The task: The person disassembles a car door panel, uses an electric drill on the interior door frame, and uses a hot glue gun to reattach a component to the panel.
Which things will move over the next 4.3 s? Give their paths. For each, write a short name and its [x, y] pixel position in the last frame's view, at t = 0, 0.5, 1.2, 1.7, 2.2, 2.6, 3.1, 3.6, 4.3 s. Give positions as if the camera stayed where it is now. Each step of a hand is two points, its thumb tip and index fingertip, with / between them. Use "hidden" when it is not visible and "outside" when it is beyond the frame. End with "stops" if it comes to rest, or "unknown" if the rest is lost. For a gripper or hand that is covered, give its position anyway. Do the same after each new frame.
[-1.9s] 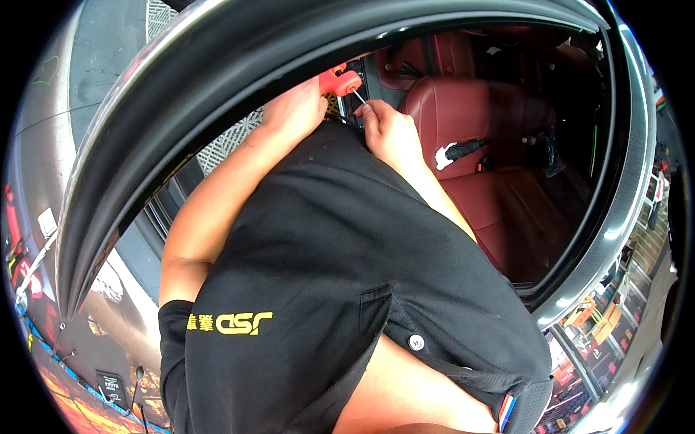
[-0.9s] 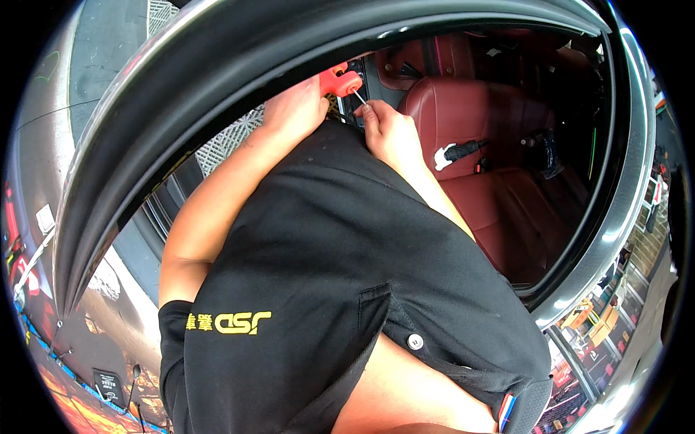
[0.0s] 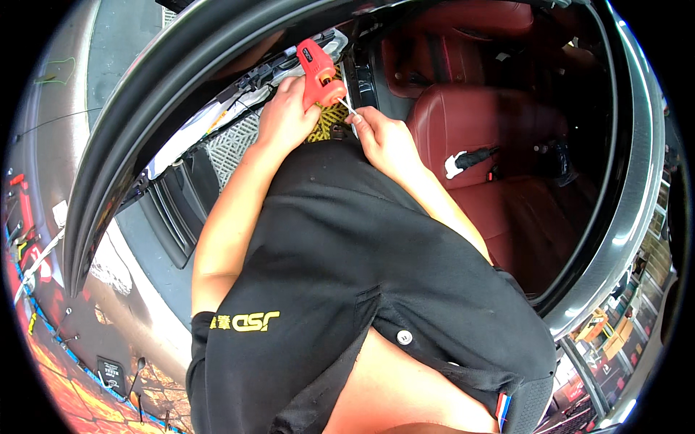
red hot glue gun: [319, 74] [264, 137] [269, 179] [262, 176] [272, 176] [282, 182] [256, 195] [270, 194] [265, 212]
thin metal rod: [347, 106] [366, 165] [315, 142] [311, 126] [311, 126] hidden hidden hidden hidden
small LED with white-sleeved wire: hidden hidden hidden [307, 108] [313, 116] [348, 105] [320, 36] [298, 38] [303, 39]
left hand: [315, 105]/[311, 79] [254, 164]/[257, 139] [271, 191]/[266, 176] [268, 178]/[264, 175] [282, 185]/[272, 174] [282, 198]/[276, 183] [261, 211]/[251, 198] [278, 209]/[266, 199] [272, 225]/[262, 217]
right hand: [356, 118]/[355, 119] [367, 172]/[370, 172] [313, 150]/[312, 150] [315, 101]/[318, 108] [316, 107]/[317, 105] [350, 109]/[351, 106] [328, 33]/[324, 32] [308, 35]/[310, 34] [302, 38]/[316, 25]

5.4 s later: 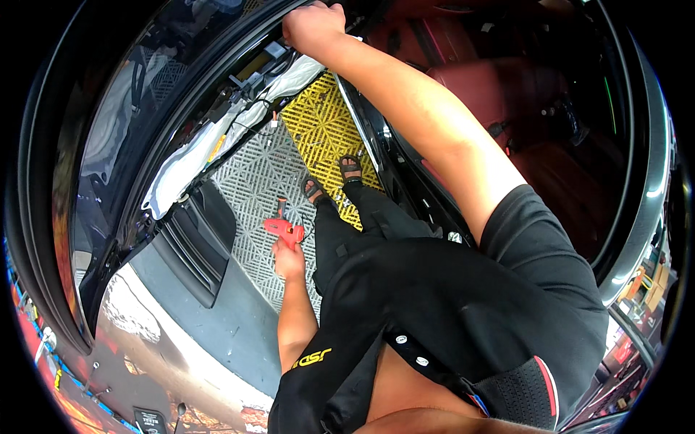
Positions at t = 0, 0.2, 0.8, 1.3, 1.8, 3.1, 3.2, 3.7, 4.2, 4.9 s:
red hot glue gun: [283, 230] [285, 226] [288, 220] [310, 177] [312, 162] [323, 105] [324, 105] [324, 108] [315, 116] [297, 122]
small LED with white-sleeved wire: hidden hidden [287, 45] [328, 37] [328, 37] [328, 35] [327, 34] [327, 36] [341, 40] [304, 36]
left hand: [296, 244]/[281, 237] [296, 240]/[283, 233] [299, 235]/[284, 225] [326, 185]/[325, 188] [334, 165]/[333, 157] [276, 52]/[292, 30] [275, 50]/[291, 29] [274, 48]/[290, 29] [276, 49]/[289, 27] [262, 51]/[276, 28]
right hand: [292, 36]/[295, 33] [292, 39]/[297, 30] [290, 36]/[294, 31] [509, 148]/[503, 127] [350, 196]/[353, 155] [324, 119]/[324, 116] [325, 120]/[324, 116] [324, 121]/[325, 119] [315, 124]/[314, 121] [294, 126]/[294, 124]

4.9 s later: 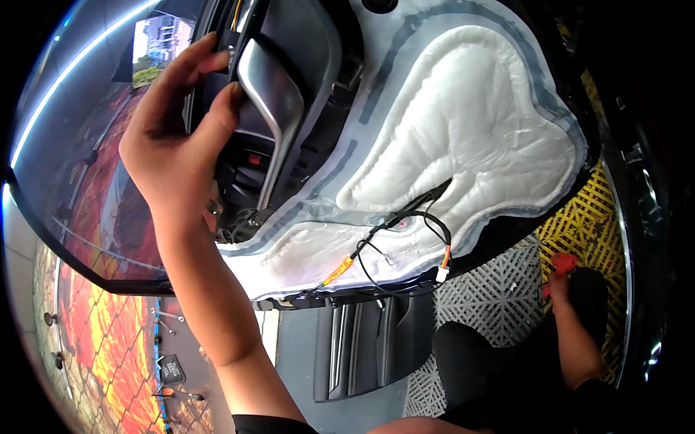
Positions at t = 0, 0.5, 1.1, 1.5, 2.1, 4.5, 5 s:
small LED with white-sleeved wire: [238, 15] [244, 11] [243, 4] outside outside hidden hidden
silver interior door handle lever: [274, 100] [274, 100] [274, 100] [210, 178] [161, 168] hidden hidden
left hand: [229, 94]/[205, 44] [240, 101]/[214, 53] [243, 82]/[227, 32] [228, 95]/[190, 52] [209, 96]/[177, 50] unknown
right hand: [551, 273]/[553, 268] [546, 261]/[549, 252] [304, 76]/[297, 35] [289, 211]/[247, 114] [248, 210]/[244, 105] [594, 304]/[596, 293] [594, 304]/[595, 294]

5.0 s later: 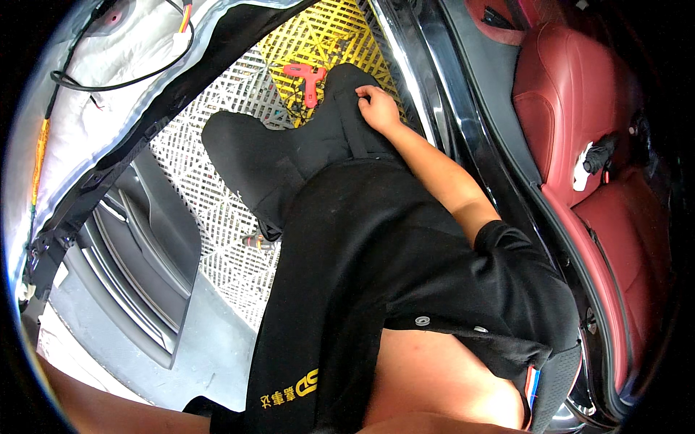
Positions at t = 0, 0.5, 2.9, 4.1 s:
red hot glue gun: [307, 78] [307, 78] [307, 78] [317, 146]
thin metal rod: hidden hidden [319, 126] [459, 118]
right hand: [362, 99]/[359, 91] [350, 99]/[350, 95] [336, 122]/[335, 122] [474, 148]/[458, 150]

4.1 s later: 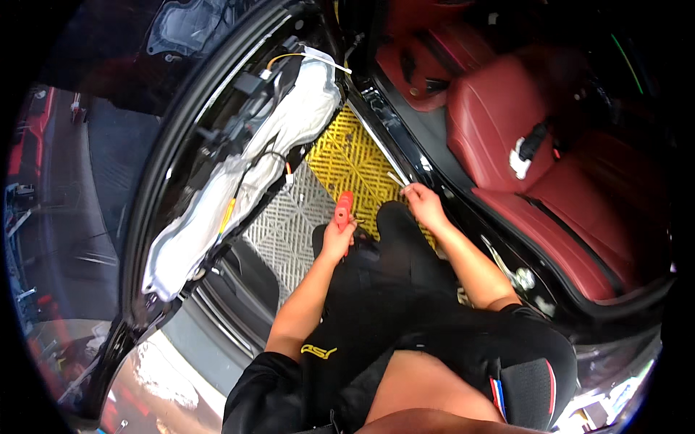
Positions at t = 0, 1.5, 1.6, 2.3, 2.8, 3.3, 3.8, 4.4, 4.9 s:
red hot glue gun: [343, 209] [320, 100] [324, 101] [310, 83] [313, 71] stops
thin metal rod: [396, 180] [394, 96] [391, 92] [376, 73] [380, 65] [385, 62] [382, 59] [378, 57] [382, 61]
left hand: [353, 226]/[352, 221] [339, 123]/[311, 114] [337, 123]/[308, 113] [330, 114]/[305, 110] [339, 111]/[308, 105] [335, 112]/[319, 107] [341, 111]/[316, 106] [339, 109]/[317, 105] [343, 115]/[319, 107]
right hand: [405, 191]/[402, 194] [430, 97]/[423, 99] [428, 87]/[420, 87] [415, 75]/[406, 69] [408, 74]/[405, 70] [406, 68]/[407, 70] [399, 65]/[406, 69] stops

